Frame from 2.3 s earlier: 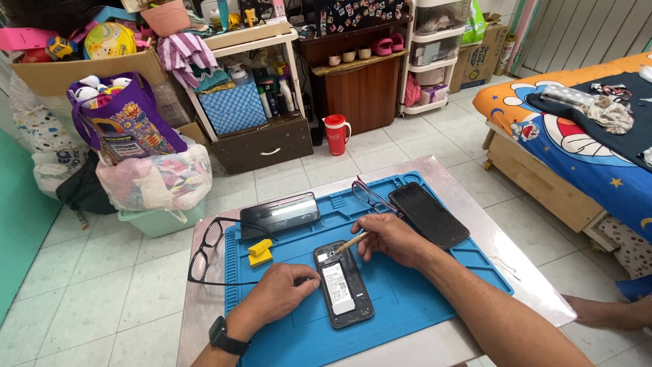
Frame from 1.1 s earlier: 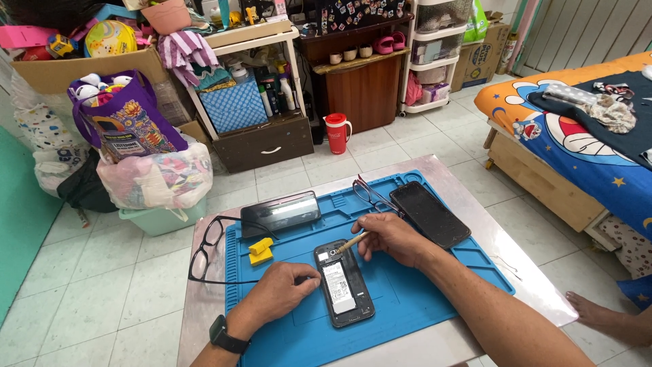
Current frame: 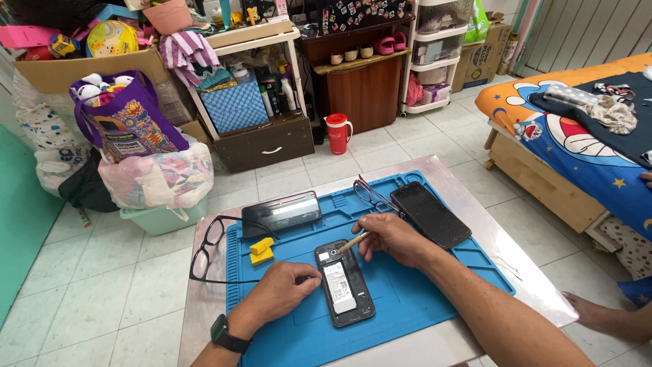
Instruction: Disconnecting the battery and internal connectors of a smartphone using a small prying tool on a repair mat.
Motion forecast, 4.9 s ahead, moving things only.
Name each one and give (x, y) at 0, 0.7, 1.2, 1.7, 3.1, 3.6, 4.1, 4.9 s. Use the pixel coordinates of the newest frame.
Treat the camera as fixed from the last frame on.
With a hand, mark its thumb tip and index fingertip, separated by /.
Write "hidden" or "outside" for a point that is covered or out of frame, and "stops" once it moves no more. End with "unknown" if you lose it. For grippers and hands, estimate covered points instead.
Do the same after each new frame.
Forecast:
gold precision screwdriver: (354, 242) (354, 241) (353, 243) (353, 243) (354, 241) (359, 216) (384, 172) (359, 207)
left hand: (320, 282)/(327, 277) (320, 282)/(327, 278) (320, 282)/(327, 278) (319, 282)/(327, 279) (318, 278)/(322, 277) (320, 297)/(305, 309) (315, 283)/(320, 291) (318, 285)/(324, 288)
right hand: (360, 220)/(354, 234) (360, 220)/(354, 234) (360, 220)/(353, 235) (360, 220)/(354, 235) (363, 221)/(358, 229) (369, 211)/(371, 212) (390, 171)/(399, 178) (360, 194)/(357, 200)

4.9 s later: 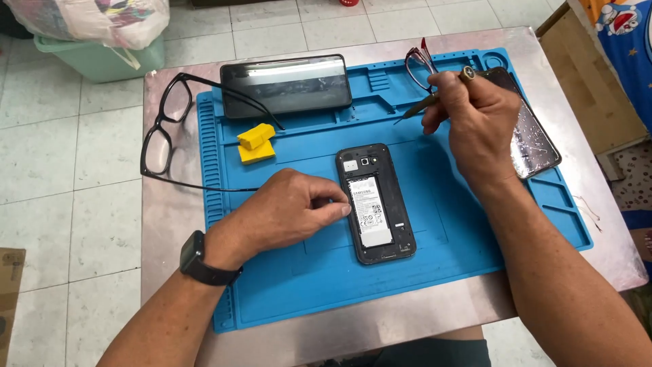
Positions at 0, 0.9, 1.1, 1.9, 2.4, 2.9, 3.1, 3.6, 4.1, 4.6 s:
gold precision screwdriver: (431, 99) (427, 98) (434, 95) (480, 197) (459, 217) (439, 227) (438, 226) (435, 226) stops
left hand: (347, 210)/(352, 212) (348, 209)/(351, 210) (346, 209)/(352, 209) (346, 204)/(349, 208) (346, 206)/(351, 209) (347, 210)/(352, 211) (347, 210)/(351, 210) (348, 211)/(353, 212) (349, 213)/(354, 209) (363, 206)/(389, 195)
right hand: (443, 77)/(427, 86) (443, 80)/(430, 90) (455, 76)/(437, 86) (496, 199)/(499, 199) (465, 223)/(467, 209) (444, 234)/(443, 221) (444, 233)/(442, 223) (440, 234)/(439, 223) (438, 234)/(434, 223) (437, 237)/(433, 226)

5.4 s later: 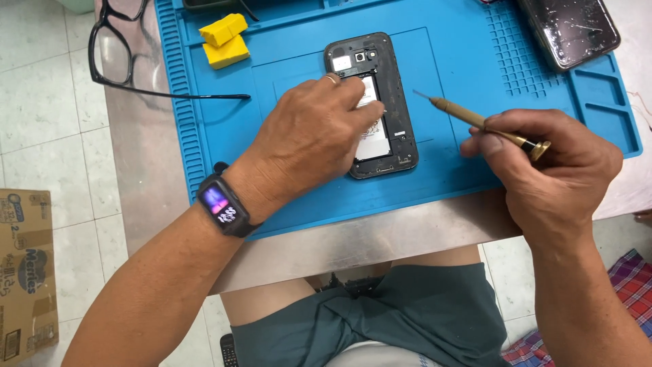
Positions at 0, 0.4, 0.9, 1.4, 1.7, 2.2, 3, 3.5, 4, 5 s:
gold precision screwdriver: (477, 121) (503, 119) (364, 35) (359, 47) (378, 57) (380, 62) (388, 57) (400, 76) (409, 61) (410, 54)
left hand: (364, 115)/(368, 112) (354, 109)/(376, 97) (373, 90)/(363, 99) (374, 98)/(374, 99) (380, 98)/(379, 94) (382, 100)/(378, 102) (387, 100)/(386, 98) (355, 102)/(374, 90) (346, 87)/(365, 55) (339, 90)/(360, 57)
right hand: (483, 129)/(489, 125) (522, 108)/(516, 102) (354, 29)/(367, 54) (354, 49)/(350, 19) (355, 45)/(355, 55) (355, 61)/(356, 57) (371, 50)/(377, 57) (359, 58)/(362, 49) (398, 52)/(381, 33) (394, 52)/(363, 29)

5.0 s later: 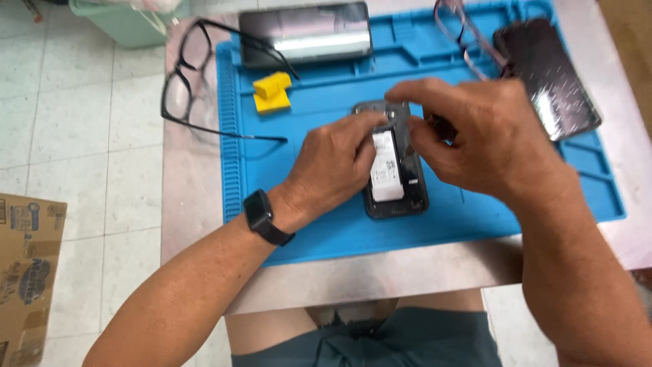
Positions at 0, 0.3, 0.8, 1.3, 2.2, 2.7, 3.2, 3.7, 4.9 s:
left hand: (366, 141)/(387, 117) (366, 142)/(383, 125) (368, 150)/(381, 143) (368, 154)/(376, 151) (366, 156)/(373, 149) (365, 156)/(373, 147) (365, 157)/(372, 146) (365, 155)/(374, 148) (368, 156)/(377, 149)
right hand: (417, 117)/(394, 99) (390, 131)/(395, 103) (399, 124)/(389, 105) (414, 130)/(388, 120) (408, 110)/(396, 101) (412, 103)/(396, 81) (416, 107)/(397, 89) (407, 113)/(396, 96) (402, 115)/(394, 95)

